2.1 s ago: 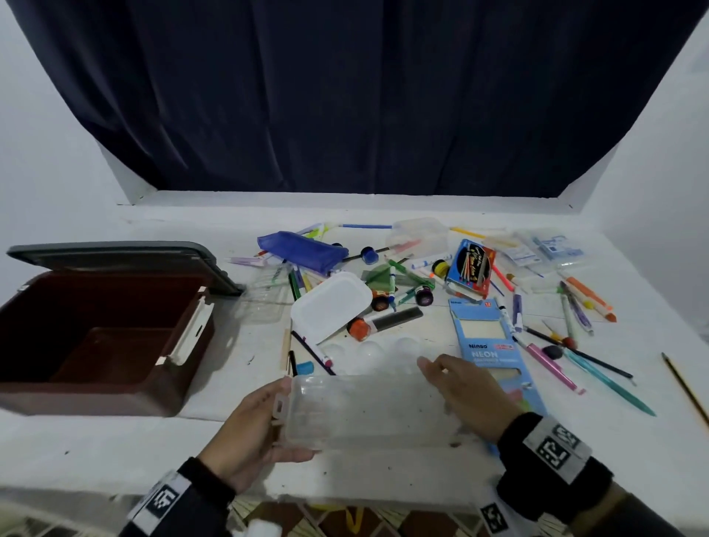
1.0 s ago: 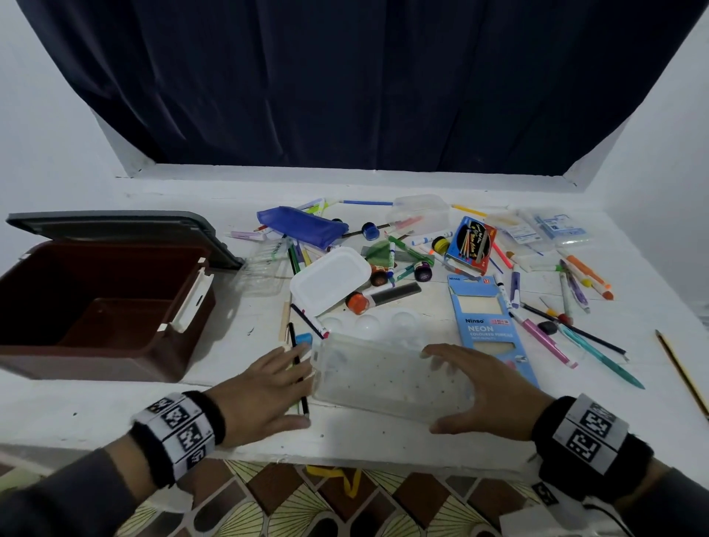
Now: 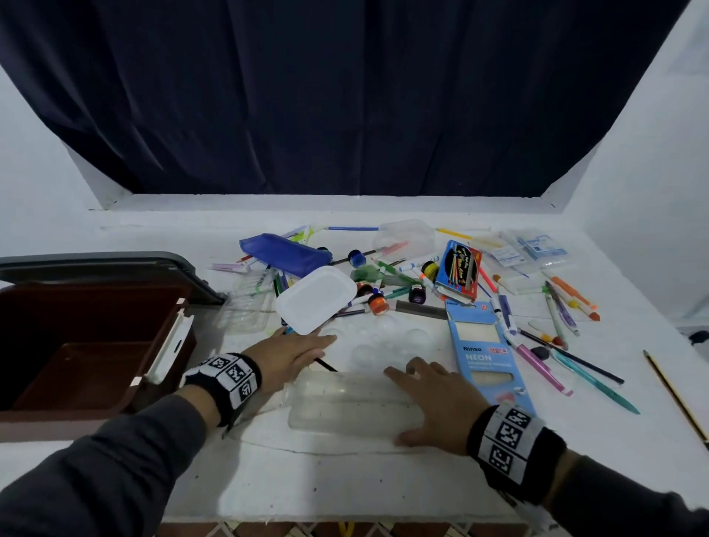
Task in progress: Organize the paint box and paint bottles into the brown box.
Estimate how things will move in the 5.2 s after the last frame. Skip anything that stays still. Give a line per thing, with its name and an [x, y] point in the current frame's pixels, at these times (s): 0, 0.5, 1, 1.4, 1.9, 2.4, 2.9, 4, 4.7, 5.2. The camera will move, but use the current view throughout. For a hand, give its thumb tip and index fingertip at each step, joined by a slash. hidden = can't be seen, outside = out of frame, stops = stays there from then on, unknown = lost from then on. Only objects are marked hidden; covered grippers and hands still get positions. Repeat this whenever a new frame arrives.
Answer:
clear plastic paint box: [357, 404] [364, 385] stops
orange paint bottle: [378, 303] [378, 303] [378, 303] [378, 303] [378, 303] [378, 303] [383, 284] [367, 273] [401, 384] [403, 390]
purple paint bottle: [417, 296] [417, 296] [417, 296] [417, 296] [417, 296] [417, 296] [424, 283] [418, 279] [426, 380] [428, 390]
white plastic lid: [316, 299] [302, 290] stops
black pencil: [321, 362] [332, 333] stops
left hand: [325, 349]/[333, 339] [328, 416]/[340, 347] [312, 411]/[331, 356] [315, 411]/[329, 354] [311, 414]/[331, 356] [313, 414]/[334, 346] [367, 300]/[383, 285] [371, 291]/[373, 266] [412, 400]/[414, 374] [411, 405]/[411, 379]
right hand: [389, 439]/[384, 365] [390, 416]/[387, 347] [411, 411]/[415, 350] [408, 410]/[409, 348] [406, 416]/[407, 353] [404, 422]/[407, 354] [432, 293]/[434, 296] [408, 287]/[411, 284] [422, 390]/[414, 372] [425, 396]/[415, 378]

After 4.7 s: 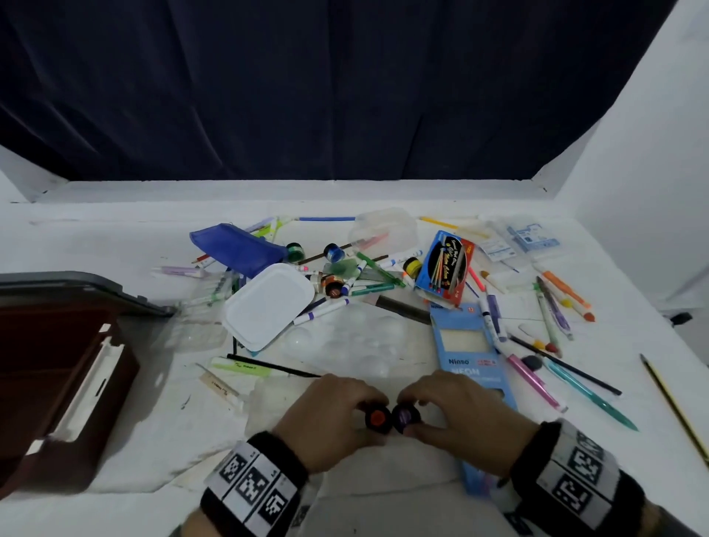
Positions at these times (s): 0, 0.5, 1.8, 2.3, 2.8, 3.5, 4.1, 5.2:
brown paint bottle: [333, 287] [333, 287] [334, 285] [331, 288] [333, 287] [339, 295] [371, 380] [375, 381]
lemon yellow paint bottle: [413, 267] [413, 267] [413, 267] [412, 265] [403, 260] [424, 309] [410, 370] [404, 377]
left hand: [390, 437]/[393, 401] [389, 442]/[389, 408] [348, 291]/[349, 280] [335, 280]/[334, 271] [346, 281]/[334, 273] [349, 303]/[353, 274] [385, 394]/[389, 366] [382, 382]/[388, 368]
right hand: [401, 427]/[392, 403] [405, 433]/[394, 408] [424, 293]/[424, 296] [411, 259]/[409, 253] [404, 256]/[400, 249] [421, 321]/[426, 303] [409, 385]/[400, 368] [399, 382]/[390, 370]

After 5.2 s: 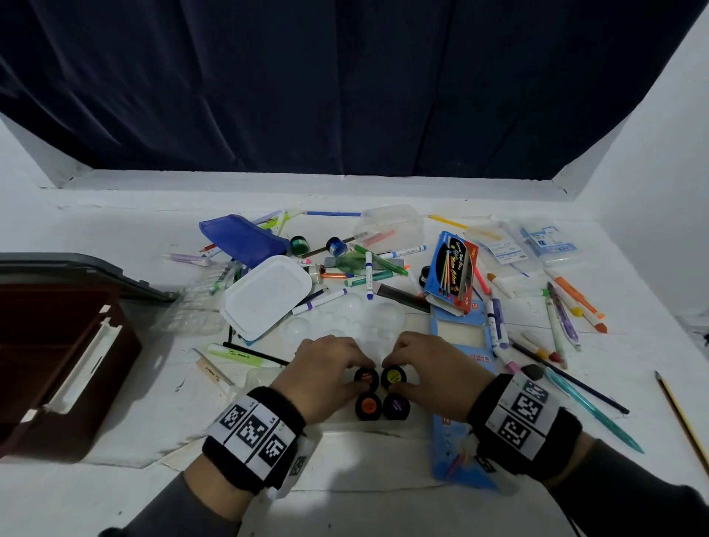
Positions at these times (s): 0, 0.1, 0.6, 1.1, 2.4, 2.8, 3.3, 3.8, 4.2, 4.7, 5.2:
light green paint bottle: hidden hidden hidden hidden [283, 290] [281, 275] [266, 277] [306, 404] [313, 407] stops
white paint bottle: hidden hidden hidden hidden [310, 273] [315, 267] [338, 278] [339, 400] [342, 404] stops
white plastic lid: [267, 297] [267, 297] [267, 297] [278, 285] [234, 333] stops
left hand: [370, 380]/[378, 366] [370, 379]/[379, 365] [352, 350]/[352, 331] [279, 321]/[275, 277] [290, 294]/[271, 292] [293, 278]/[279, 275] [276, 293]/[273, 267] [313, 425]/[320, 389] [316, 424]/[325, 391] stops
right hand: [387, 381]/[379, 369] [384, 378]/[377, 371] [390, 375]/[376, 366] [387, 378]/[372, 358] [311, 270]/[305, 259] [319, 267]/[312, 256] [330, 294]/[326, 264] [334, 420]/[336, 403] [339, 414]/[339, 402] [331, 422]/[338, 394] [327, 428]/[335, 391]

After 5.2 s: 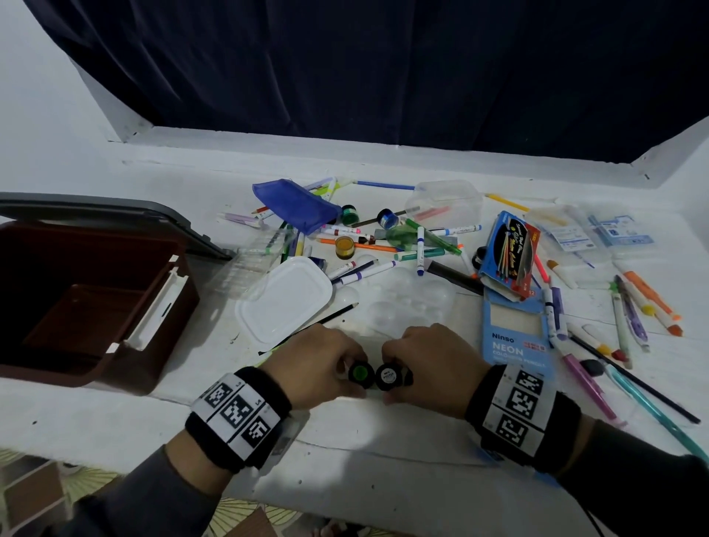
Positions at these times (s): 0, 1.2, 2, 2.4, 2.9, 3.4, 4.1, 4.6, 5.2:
ochre yellow paint bottle: [345, 247] [341, 244] [293, 154] [349, 303] [361, 347] [364, 348] [364, 348] [364, 349] [367, 343]
blue paint bottle: [387, 218] [384, 214] [396, 178] [406, 301] [395, 349] [389, 351] stops
black paint bottle: [480, 257] [480, 257] [480, 257] [480, 257] [480, 257] [480, 257] [483, 248] [474, 254] [444, 215]
blue and red crayon box: [510, 255] [510, 255] [510, 255] [510, 255] [510, 255] [510, 255] [500, 270] [503, 244] [505, 247]
left hand: [368, 393]/[369, 361] [346, 246]/[349, 239] [289, 144]/[285, 149] [359, 321]/[358, 289] [369, 359]/[375, 327] [365, 353]/[373, 337] [364, 357]/[371, 338] [363, 360]/[370, 341] [350, 211]/[357, 197]
right hand: [376, 395]/[385, 361] [378, 208]/[372, 201] [391, 187]/[388, 161] [394, 310]/[393, 291] [386, 355]/[377, 332] [405, 347]/[386, 339] [484, 245]/[488, 244] [478, 254]/[481, 254] [444, 215]/[444, 207]

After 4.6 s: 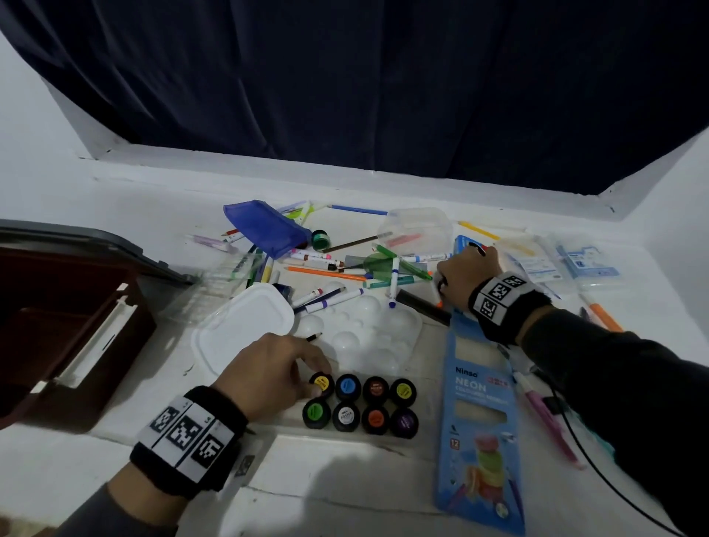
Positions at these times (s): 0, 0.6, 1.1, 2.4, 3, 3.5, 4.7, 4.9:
dark green paint bottle: [320, 239] [320, 239] [324, 242] [244, 403] [259, 408] [260, 408] hidden hidden
black paint bottle: [442, 283] [404, 246] [400, 244] [278, 409] [285, 411] [289, 407] hidden hidden
dark blue paint bottle: [282, 292] [282, 292] [282, 292] [282, 292] [282, 292] [282, 292] [250, 242] [233, 233]
left hand: [320, 396]/[328, 376] [312, 240]/[319, 226] [327, 245]/[329, 236] [248, 431]/[260, 392] [261, 421]/[277, 391] [264, 402]/[271, 386] [252, 239]/[254, 227] [226, 227]/[235, 219]
right hand: [445, 284]/[449, 284] [404, 248]/[405, 239] [407, 253]/[405, 240] [274, 419]/[278, 403] [269, 424]/[272, 395] [272, 427]/[280, 395] [308, 234]/[312, 224] [295, 240]/[292, 239]

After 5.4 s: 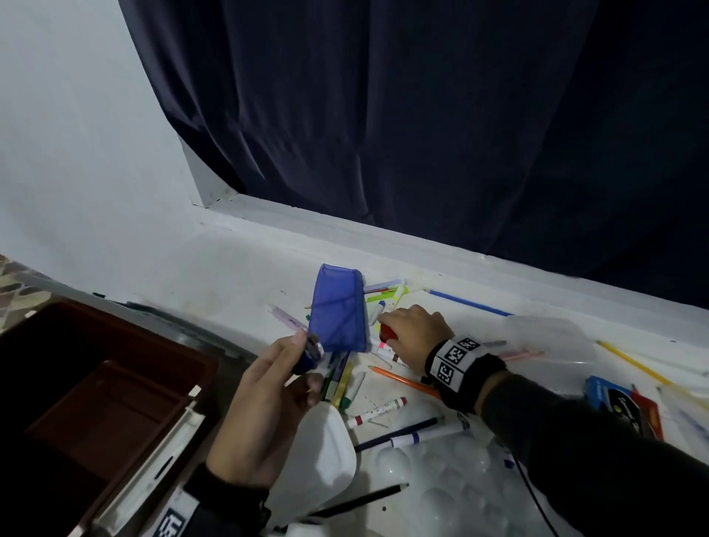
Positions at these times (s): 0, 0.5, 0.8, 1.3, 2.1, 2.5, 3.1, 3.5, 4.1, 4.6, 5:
clear plastic paint box: outside outside outside outside outside outside outside [445, 528] [454, 477] outside outside
dark blue paint bottle: [307, 353] [306, 384] [314, 475] outside outside stops
red paint bottle: [388, 330] [421, 365] [430, 492] outside outside stops
left hand: [306, 337]/[318, 345] [318, 398]/[320, 363] [329, 514]/[335, 462] outside outside outside outside outside/[397, 477] [382, 532]/[404, 424] outside outside/[377, 503]
right hand: [390, 334]/[382, 323] [407, 377]/[410, 354] [428, 519]/[431, 497] outside outside outside outside outside/[521, 528] outside/[528, 472] outside outside

